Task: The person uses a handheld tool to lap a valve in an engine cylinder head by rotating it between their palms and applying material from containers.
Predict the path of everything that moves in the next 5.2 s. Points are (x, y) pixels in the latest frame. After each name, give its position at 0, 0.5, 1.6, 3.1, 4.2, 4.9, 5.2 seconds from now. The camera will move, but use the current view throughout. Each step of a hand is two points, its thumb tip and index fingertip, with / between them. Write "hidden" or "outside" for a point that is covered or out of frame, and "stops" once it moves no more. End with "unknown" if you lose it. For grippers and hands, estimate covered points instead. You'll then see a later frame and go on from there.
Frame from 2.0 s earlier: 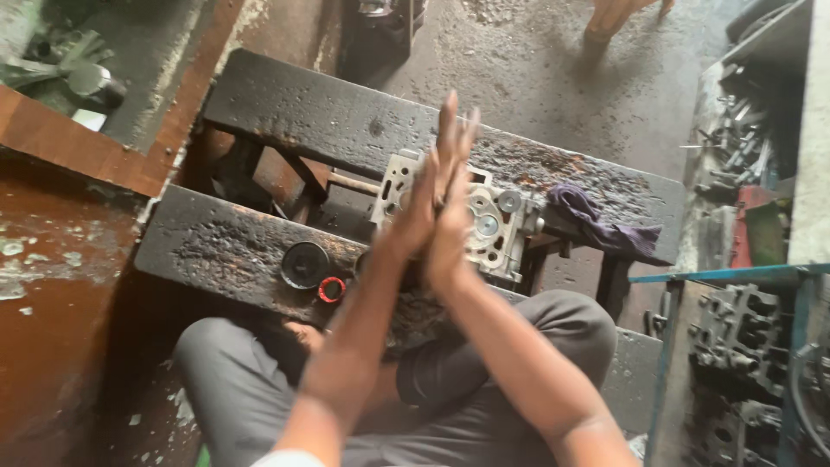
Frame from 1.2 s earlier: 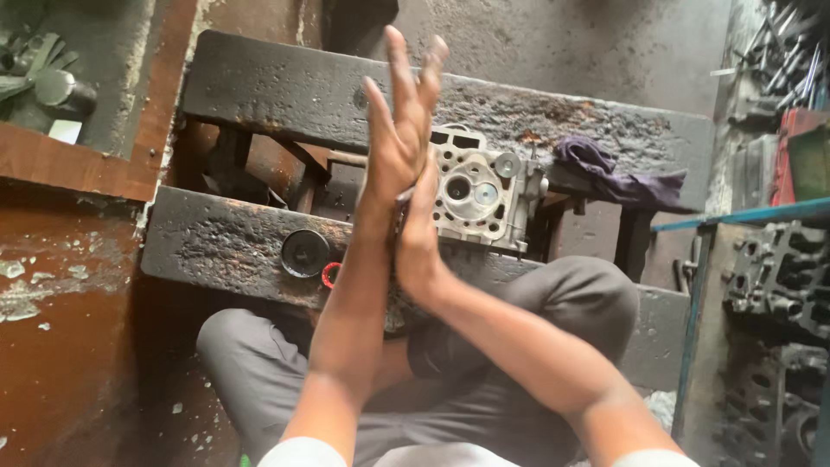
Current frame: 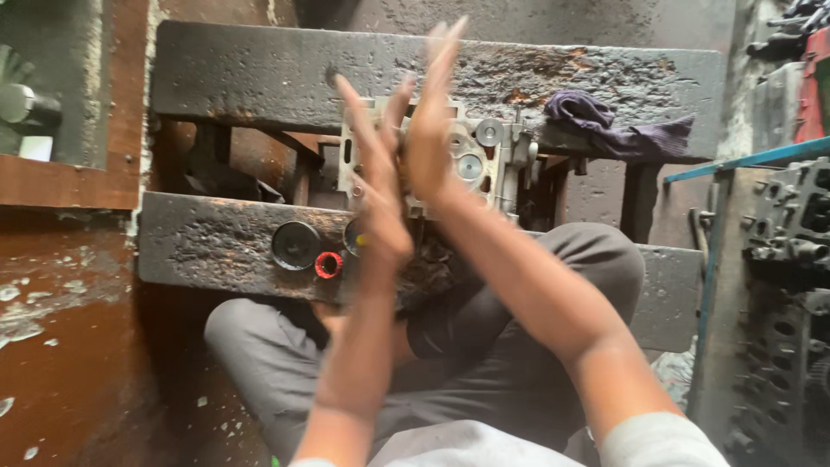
valve lapping stick with orange suction cup: (387, 164) (377, 165) (364, 164) (363, 176) (358, 188) (376, 164) (358, 183)
dirty grey rag: (425, 275) (425, 275) (413, 258) (415, 268) stops
left hand: (424, 227)/(387, 132) (346, 91)/(364, 18) (433, 275)/(424, 287) stops
right hand: (436, 84)/(456, 39) (411, 109)/(434, 63) (373, 164)/(368, 168) (369, 169)/(365, 148) (347, 174)/(332, 164) (383, 179)/(384, 134) (345, 164)/(334, 167)

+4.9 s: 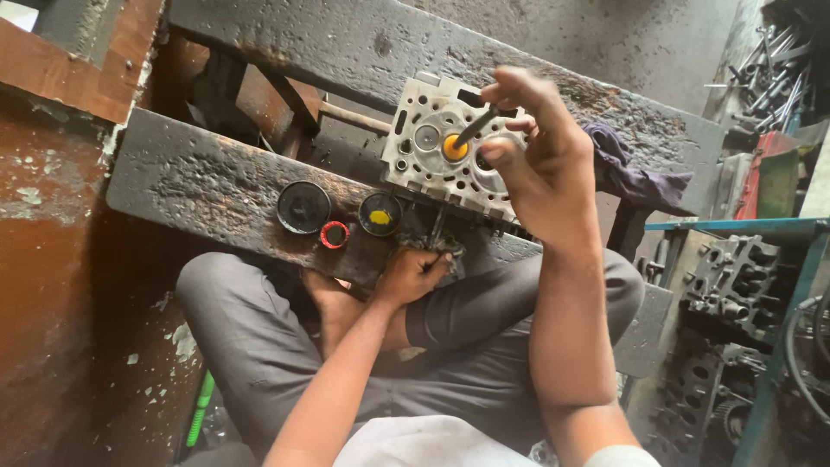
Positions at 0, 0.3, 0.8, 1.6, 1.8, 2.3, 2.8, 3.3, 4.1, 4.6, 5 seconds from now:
valve lapping stick with orange suction cup: (475, 127) (480, 135) (473, 134) (466, 122) (475, 138) (465, 133) (471, 123) (473, 138) (460, 127) (463, 125) (459, 104)
right hand: (477, 143)/(495, 98) (473, 112)/(464, 112) (461, 144)/(489, 139) (448, 148)/(478, 95) (469, 126)/(468, 112) (467, 132)/(458, 125) (470, 129)/(495, 89) (489, 132)/(479, 118) (479, 121)/(469, 118) (456, 131)/(469, 116) (466, 126)/(454, 125)

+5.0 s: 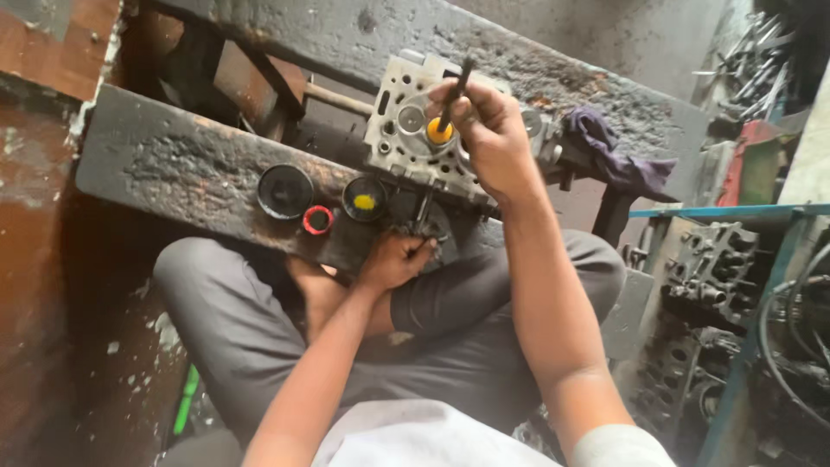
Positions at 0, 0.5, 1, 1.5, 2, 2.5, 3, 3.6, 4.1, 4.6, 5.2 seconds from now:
valve lapping stick with orange suction cup: (451, 101) (452, 131) (453, 141) (464, 127) (466, 135) (463, 134) (461, 134) (475, 134) (480, 127) (447, 137) (463, 127)
dirty grey rag: (423, 237) (427, 247) (427, 255) (486, 258) stops
left hand: (438, 253)/(431, 268) (441, 258)/(428, 271) (411, 265)/(409, 257) (452, 199)/(426, 165) (470, 112)/(485, 113) (480, 113)/(462, 104) (473, 119)/(459, 112) (489, 153)/(449, 72) (468, 117)/(493, 31) (451, 74)/(492, 15) (414, 253)/(390, 220)
right hand: (459, 123)/(447, 122) (485, 87)/(491, 122) (486, 113)/(479, 153) (632, 40)/(575, 43) (615, 43)/(571, 57) (592, 44)/(553, 61) (546, 52)/(511, 75) (541, 24)/(484, 27) (520, 61)/(536, 20) (506, 80)/(513, 44) (509, 69)/(490, 48)

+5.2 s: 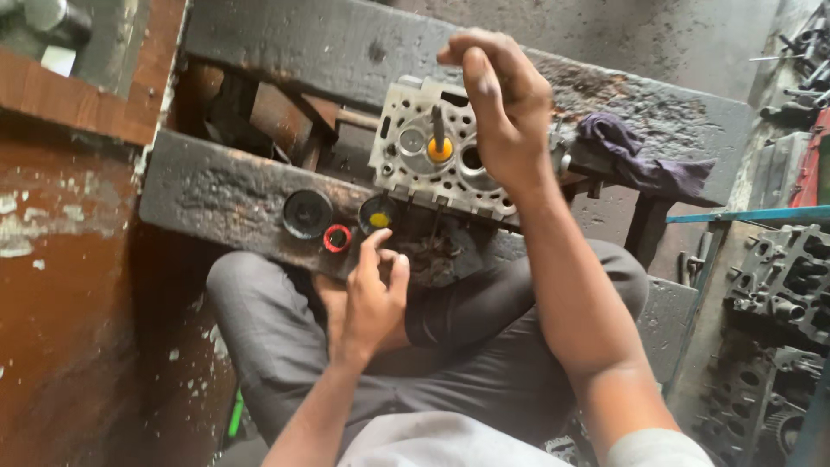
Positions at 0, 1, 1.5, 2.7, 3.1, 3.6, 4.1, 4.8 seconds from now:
left hand: (408, 252)/(387, 220) (394, 260)/(373, 207) (392, 261)/(375, 210) (396, 261)/(377, 210) stops
right hand: (470, 65)/(454, 45) (461, 106)/(457, 67) (505, 90)/(510, 51) (518, 79)/(520, 39) (523, 81)/(520, 51) (516, 82)/(513, 55) (513, 85)/(507, 64) (510, 84)/(503, 63)

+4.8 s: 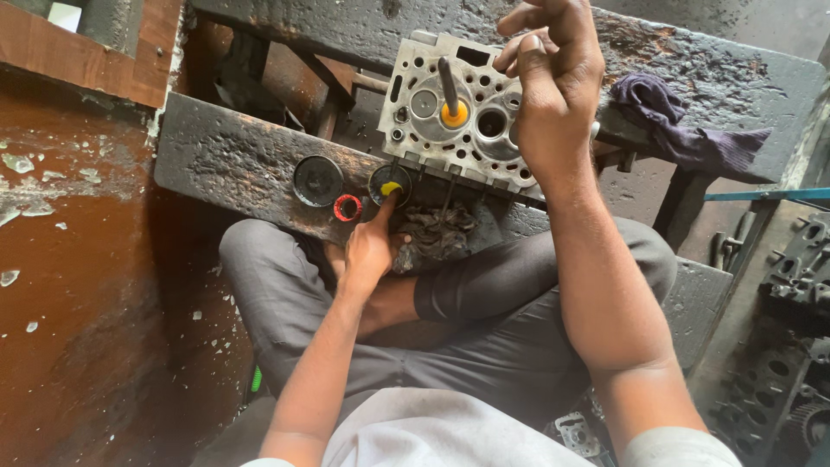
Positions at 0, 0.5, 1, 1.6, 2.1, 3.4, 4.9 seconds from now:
left hand: (404, 238)/(392, 187) (405, 239)/(393, 188) (399, 214)/(376, 167) (401, 155)/(417, 108) (399, 157)/(417, 104) (402, 151)/(417, 98) (401, 150)/(421, 102)
right hand: (529, 45)/(521, 19) (521, 51)/(505, 23) (450, 102)/(435, 60) (429, 96)/(434, 34) (430, 87)/(448, 44) (430, 104)/(435, 49) (429, 94)/(433, 58)

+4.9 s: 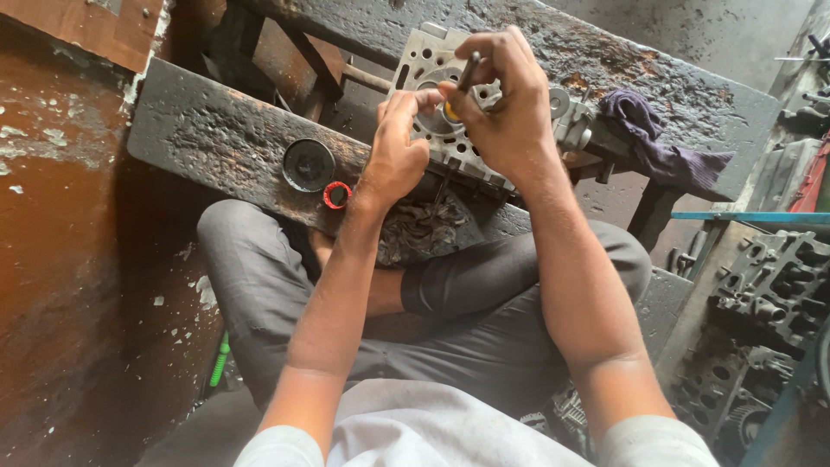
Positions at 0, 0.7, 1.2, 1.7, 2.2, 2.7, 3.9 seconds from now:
dirty grey rag: (420, 228) (420, 228) (420, 228) (420, 228) (432, 226) (433, 224) (454, 215)
left hand: (413, 145)/(437, 98) (410, 140)/(433, 96) (402, 146)/(435, 98) (406, 178)/(418, 136) (428, 242)/(424, 228) (432, 242)/(422, 224) (483, 70)/(478, 62)
right hand: (454, 89)/(465, 54) (444, 87)/(462, 58) (451, 85)/(461, 58) (438, 97)/(474, 47) (432, 107)/(485, 37) (435, 103)/(492, 42) (566, 39)/outside

